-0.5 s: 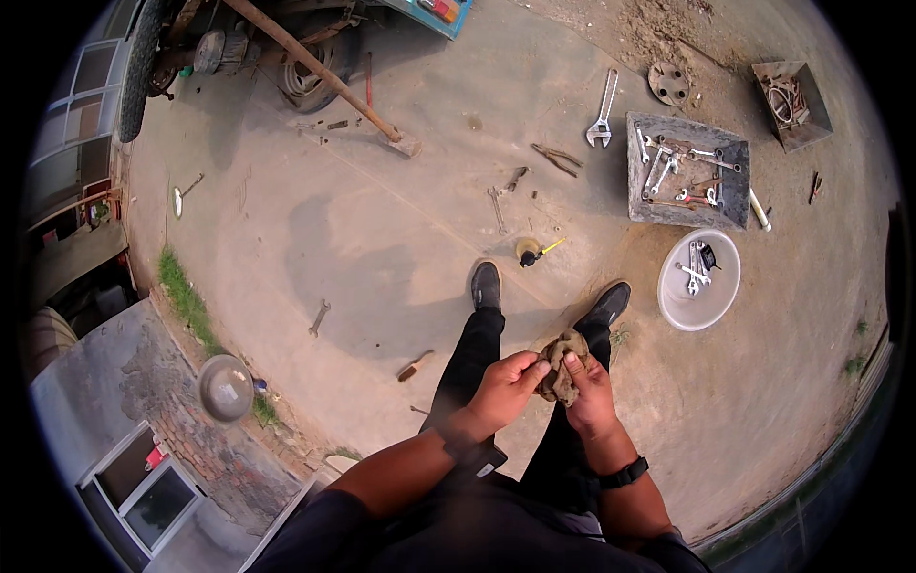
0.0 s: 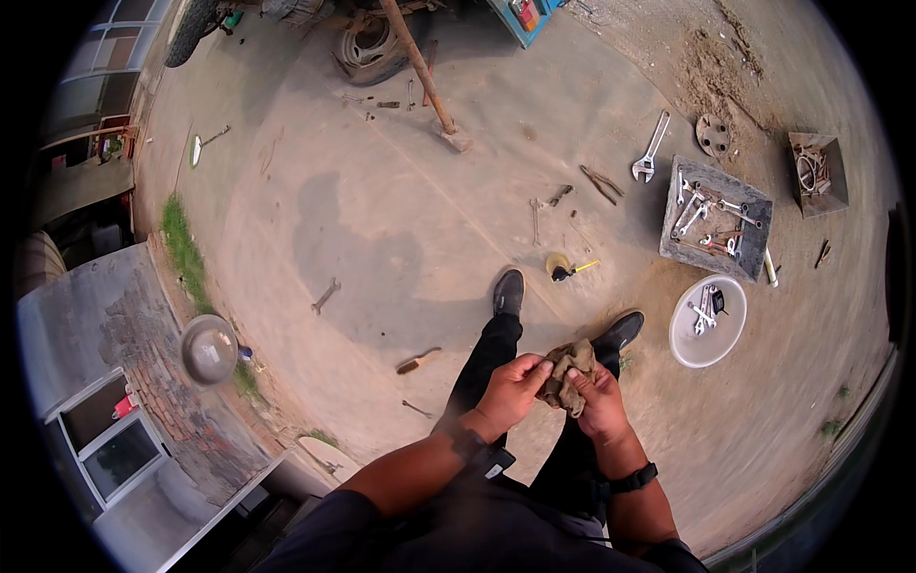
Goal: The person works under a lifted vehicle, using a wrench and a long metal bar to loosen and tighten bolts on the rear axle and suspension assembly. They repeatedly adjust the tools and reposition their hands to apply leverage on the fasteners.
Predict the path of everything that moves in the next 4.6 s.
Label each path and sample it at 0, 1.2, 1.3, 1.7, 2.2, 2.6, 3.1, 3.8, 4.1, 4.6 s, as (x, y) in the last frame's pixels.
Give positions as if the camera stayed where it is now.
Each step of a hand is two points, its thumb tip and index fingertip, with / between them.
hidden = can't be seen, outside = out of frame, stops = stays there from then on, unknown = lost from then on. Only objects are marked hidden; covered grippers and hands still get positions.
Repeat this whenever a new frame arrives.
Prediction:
dirty brown rag: (568, 375) (473, 368) (472, 366) (478, 359) (530, 347) (520, 363) (550, 375) (566, 381) (561, 376) (562, 350)
left hand: (548, 363)/(554, 366) (460, 357)/(470, 367) (457, 357)/(464, 369) (462, 355)/(465, 366) (496, 361)/(500, 355) (507, 363)/(517, 358) (535, 381)/(547, 366) (574, 388)/(581, 368) (572, 356)/(583, 350) (566, 348)/(571, 335)
right hand: (572, 372)/(563, 363) (458, 390)/(468, 366) (456, 390)/(467, 366) (465, 381)/(477, 358) (511, 348)/(517, 340) (498, 394)/(518, 338) (560, 389)/(559, 354) (591, 350)/(587, 361) (569, 355)/(569, 345) (576, 357)/(571, 332)

